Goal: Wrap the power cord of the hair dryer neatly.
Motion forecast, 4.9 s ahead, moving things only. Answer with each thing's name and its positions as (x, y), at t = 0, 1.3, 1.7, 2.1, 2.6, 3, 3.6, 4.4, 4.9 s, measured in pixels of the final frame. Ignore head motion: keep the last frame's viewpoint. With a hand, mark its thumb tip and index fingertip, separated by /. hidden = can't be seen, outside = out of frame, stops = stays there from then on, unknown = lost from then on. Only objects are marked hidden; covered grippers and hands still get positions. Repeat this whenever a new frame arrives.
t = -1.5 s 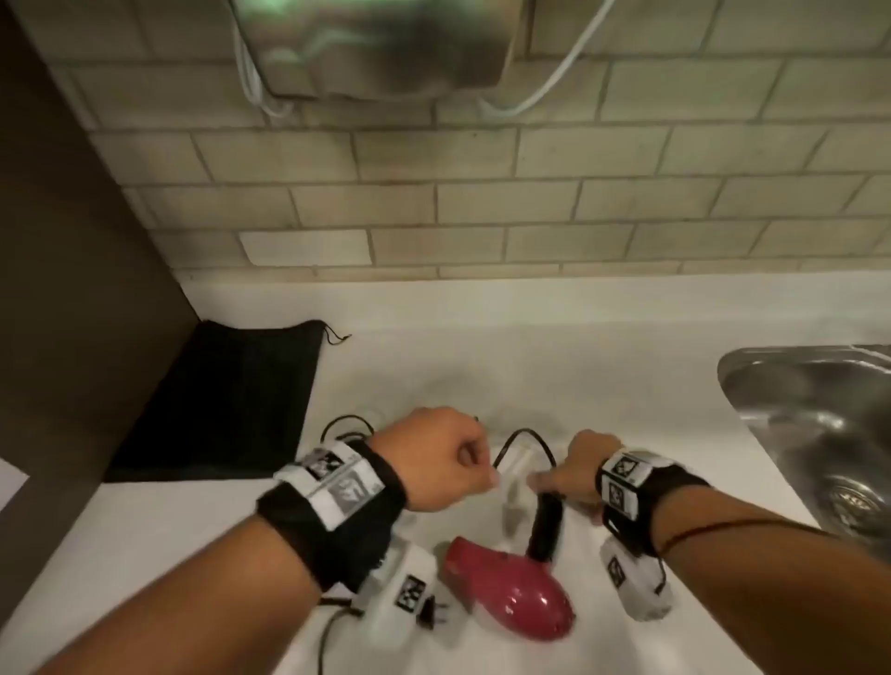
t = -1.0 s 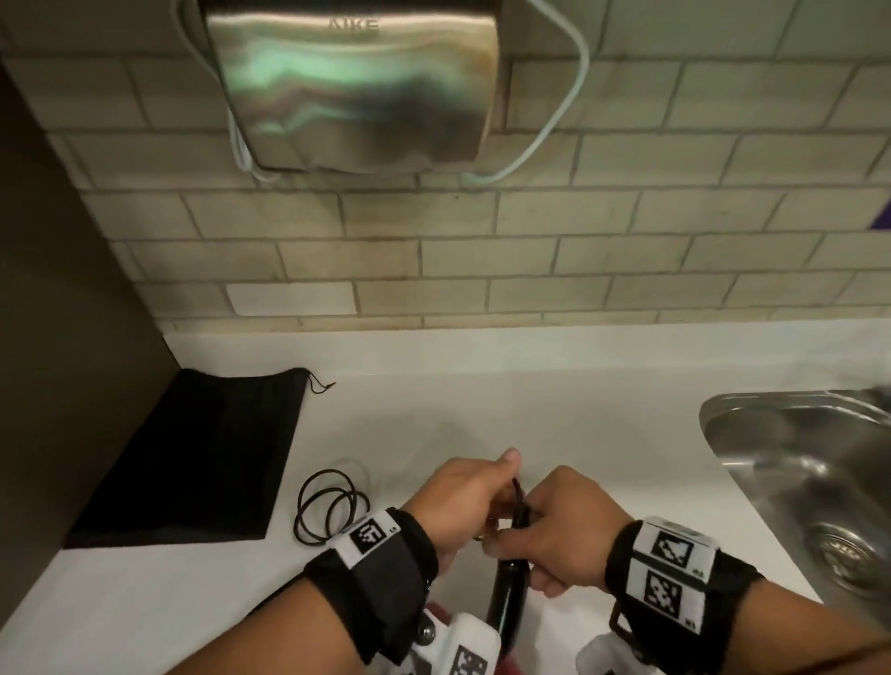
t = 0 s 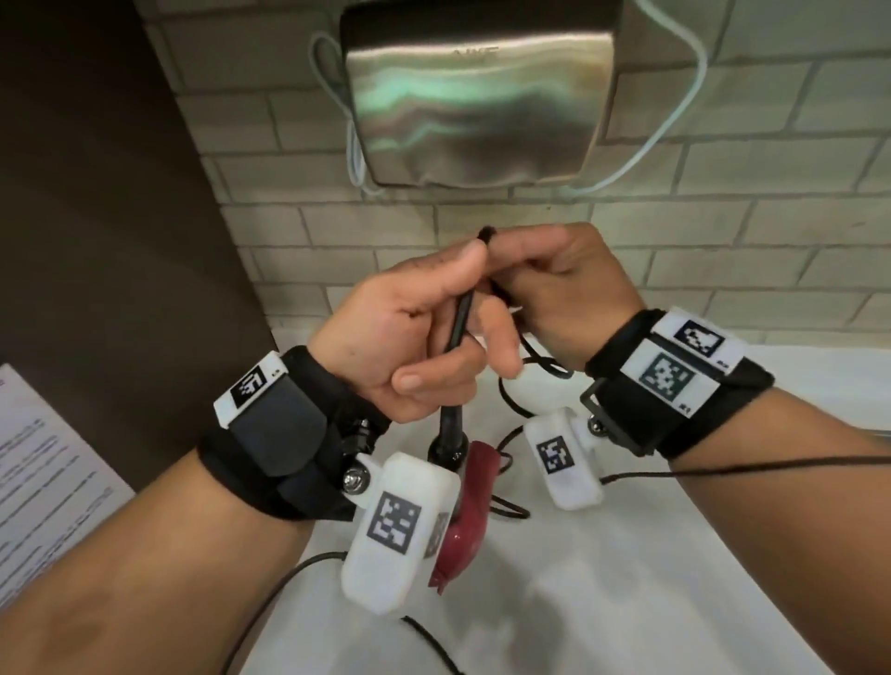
red hair dryer: (468, 515) (450, 534) (431, 469) (452, 557) (435, 531) (418, 515) (406, 468) (420, 501) (332, 402)
black power cord: (473, 292) (437, 288) (432, 305) (466, 301) (431, 311) (357, 268) (454, 286) (383, 280) (389, 285)
left hand: (478, 251)/(553, 247) (410, 209)/(496, 196) (462, 259)/(485, 272) (499, 303)/(548, 322) (433, 232)/(537, 265) (298, 165)/(379, 158) (468, 295)/(495, 318) (374, 197)/(466, 213) (406, 213)/(427, 186)
right hand: (480, 253)/(458, 268) (481, 329)/(460, 352) (458, 365)/(485, 403) (488, 243)/(543, 290) (481, 283)/(474, 346) (467, 430)/(452, 438) (589, 156)/(524, 267) (428, 310)/(426, 338) (404, 368)/(401, 402)

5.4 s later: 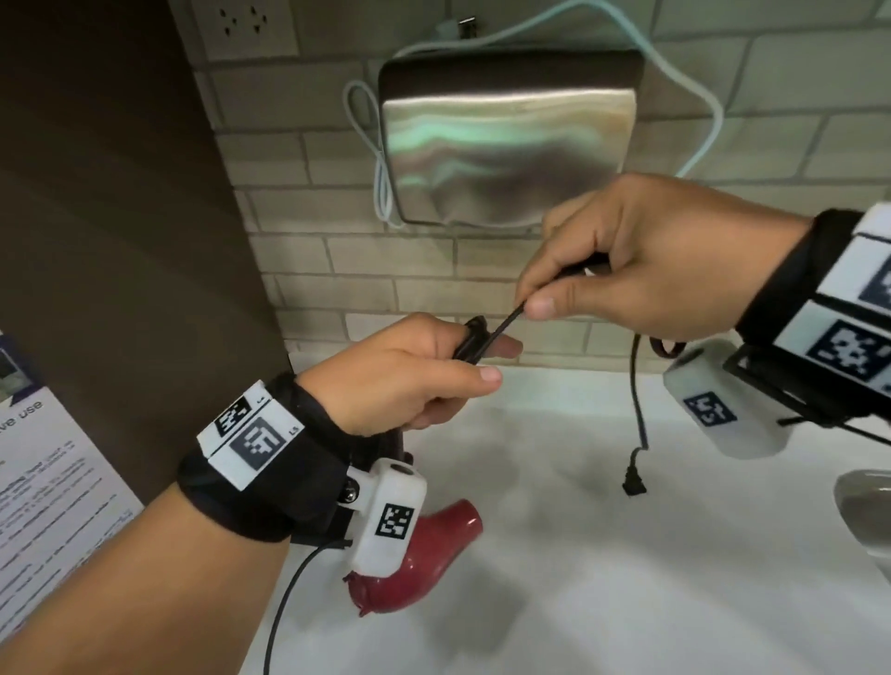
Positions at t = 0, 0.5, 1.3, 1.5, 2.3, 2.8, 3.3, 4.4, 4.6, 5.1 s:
red hair dryer: (420, 564) (448, 535) (409, 543) (431, 575) (407, 572) (420, 571) (407, 546) (453, 533) (440, 535) (425, 589)
black power cord: (480, 338) (474, 354) (462, 368) (466, 372) (445, 373) (412, 358) (349, 262) (475, 377) (452, 366) (365, 327)
left hand: (496, 379)/(524, 366) (499, 353)/(553, 375) (477, 388)/(525, 422) (475, 360)/(542, 407) (451, 380)/(499, 422) (428, 300)/(495, 346) (304, 187)/(417, 185) (506, 338)/(555, 392) (476, 316)/(553, 372) (342, 248)/(445, 257)
right hand: (519, 308)/(512, 311) (515, 324)/(533, 351) (541, 296)/(531, 306) (510, 359)/(518, 378) (637, 275)/(639, 324) (482, 357)/(460, 269) (433, 354)/(416, 387) (511, 313)/(539, 342) (487, 346)/(508, 388) (500, 308)/(510, 340)

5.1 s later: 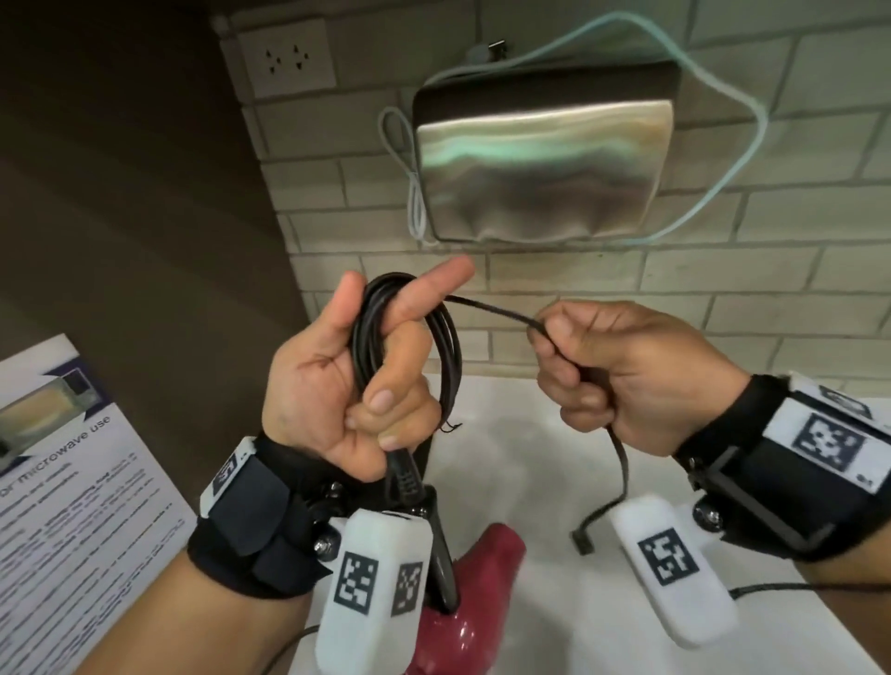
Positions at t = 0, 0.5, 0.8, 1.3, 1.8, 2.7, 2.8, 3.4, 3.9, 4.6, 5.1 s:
red hair dryer: (471, 612) (436, 486) (452, 471) (498, 561) (474, 598) (483, 597) (485, 583) (447, 532) (469, 537) (485, 517) (476, 515)
black power cord: (406, 348) (441, 324) (490, 353) (528, 373) (473, 360) (484, 361) (484, 359) (409, 298) (428, 301) (484, 331) (480, 346)
left hand: (386, 273)/(484, 277) (441, 275)/(485, 255) (525, 342)/(507, 395) (574, 395)/(551, 461) (470, 329)/(466, 365) (464, 278)/(502, 331) (469, 279)/(500, 328) (362, 224)/(394, 260) (371, 230)/(391, 274) (433, 246)/(470, 302) (448, 246)/(464, 322)
right hand: (539, 327)/(550, 359) (454, 409)/(485, 463) (512, 406)/(541, 411) (539, 328)/(563, 360) (497, 374)/(474, 361) (505, 326)/(492, 323) (499, 321)/(494, 325) (511, 429)/(535, 479) (540, 363)/(557, 365) (494, 337)/(524, 305) (483, 351)/(464, 319)

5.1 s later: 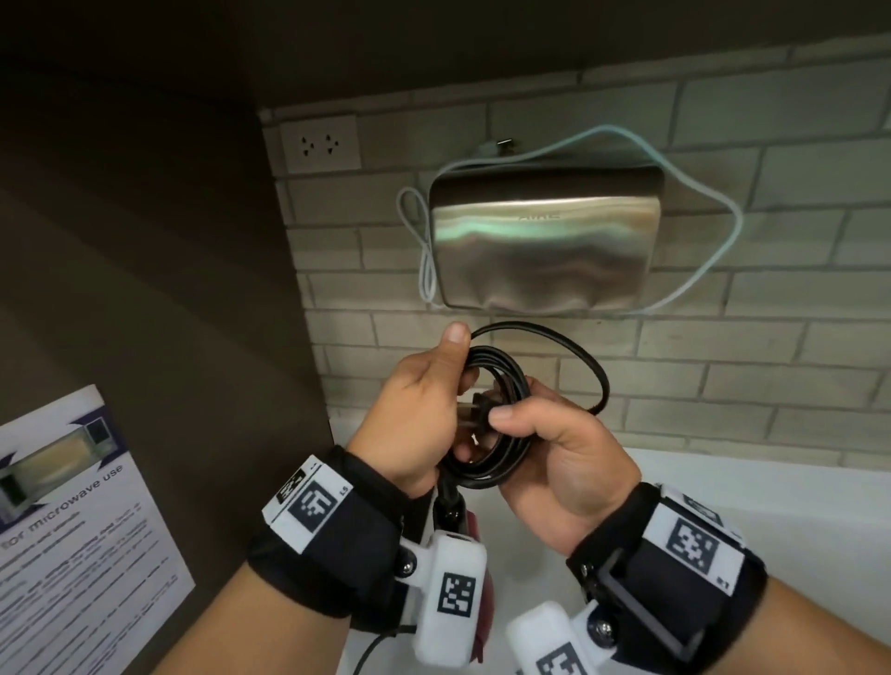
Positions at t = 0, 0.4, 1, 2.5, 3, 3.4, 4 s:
red hair dryer: (480, 585) (462, 526) (393, 591) (479, 526) (487, 534) (463, 532) (485, 581)
black power cord: (487, 415) (494, 390) (462, 374) (482, 388) (486, 383) (487, 398) (460, 378)
left hand: (460, 322)/(472, 392) (463, 315)/(463, 384) (424, 286)/(417, 345) (490, 329)/(488, 348) (491, 328)/(485, 343) (481, 333)/(484, 356) (458, 321)/(460, 341)
right hand: (491, 421)/(473, 389) (459, 420)/(478, 423) (598, 474)/(580, 478) (488, 396)/(484, 384) (471, 388)/(476, 380) (485, 421)/(493, 415) (496, 367)/(566, 329)

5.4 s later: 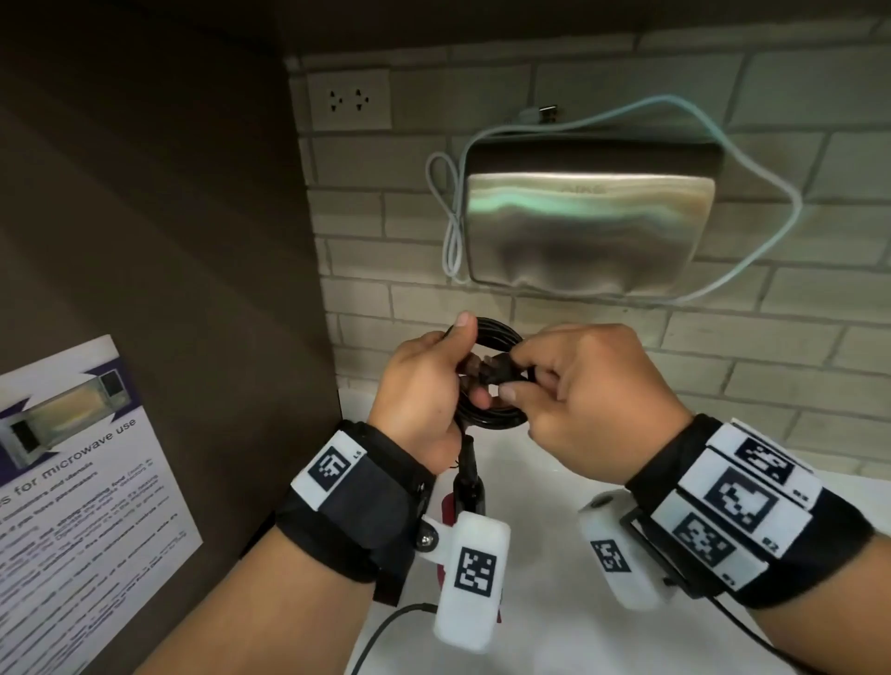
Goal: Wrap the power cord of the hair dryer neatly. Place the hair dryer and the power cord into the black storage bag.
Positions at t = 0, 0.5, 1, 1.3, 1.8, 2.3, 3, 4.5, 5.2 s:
red hair dryer: (457, 512) (447, 475) (474, 481) (539, 527) (706, 548) (665, 612) (639, 608) outside outside
black power cord: (490, 370) (476, 339) (531, 349) (563, 334) (517, 509) (503, 608) (497, 625) stops
black drawstring storage bag: (393, 585) (393, 585) (393, 585) (393, 585) (393, 585) (393, 585) (374, 494) (402, 475) (401, 513)
left hand: (470, 316)/(478, 353) (454, 275)/(442, 311) (526, 284)/(513, 309) (557, 260)/(542, 290) (497, 466)/(497, 490) (490, 567)/(485, 602) (435, 543)/(404, 529) (405, 502)/(408, 494) (398, 485)/(394, 471)
right hand: (509, 389)/(526, 403) (559, 477)/(516, 465) (526, 489)/(519, 423) (508, 447)/(476, 435) (554, 573)/(568, 585) (541, 672)/(538, 653) outside/(542, 631) (464, 444)/(473, 501) (452, 490)/(461, 491)

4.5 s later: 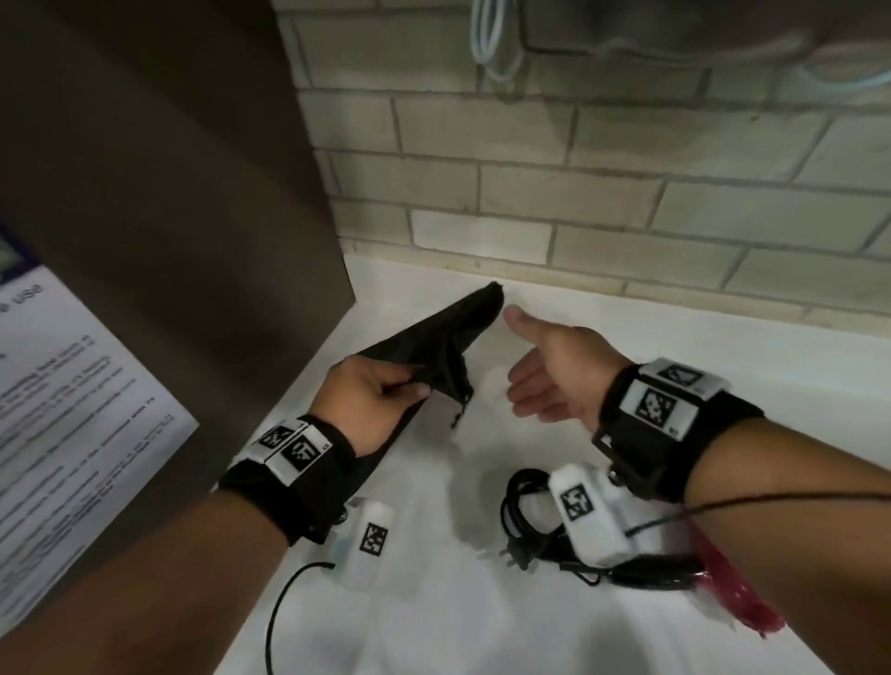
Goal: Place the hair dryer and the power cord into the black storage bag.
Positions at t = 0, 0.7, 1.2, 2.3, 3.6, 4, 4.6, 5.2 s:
red hair dryer: (727, 585) (727, 585) (725, 539) (625, 423) hidden hidden hidden hidden
black power cord: (532, 515) (532, 515) (532, 515) (618, 515) (565, 493) (539, 495) (509, 495) hidden
black drawstring storage bag: (418, 359) (401, 443) (429, 400) (509, 422) (510, 421) (537, 427) (501, 417) (491, 427)
left hand: (427, 384)/(430, 374) (416, 367)/(410, 349) (432, 357)/(469, 315) (429, 419)/(475, 338) (429, 469)/(446, 410) (504, 487)/(514, 457) (476, 518)/(491, 487) (412, 482)/(408, 492)
right hand: (503, 315)/(511, 385) (486, 372)/(497, 374) (615, 524)/(681, 541) (629, 497)/(642, 480) (553, 489)/(548, 481) (533, 460)/(532, 459) (489, 448)/(492, 429) (477, 429)/(474, 422)

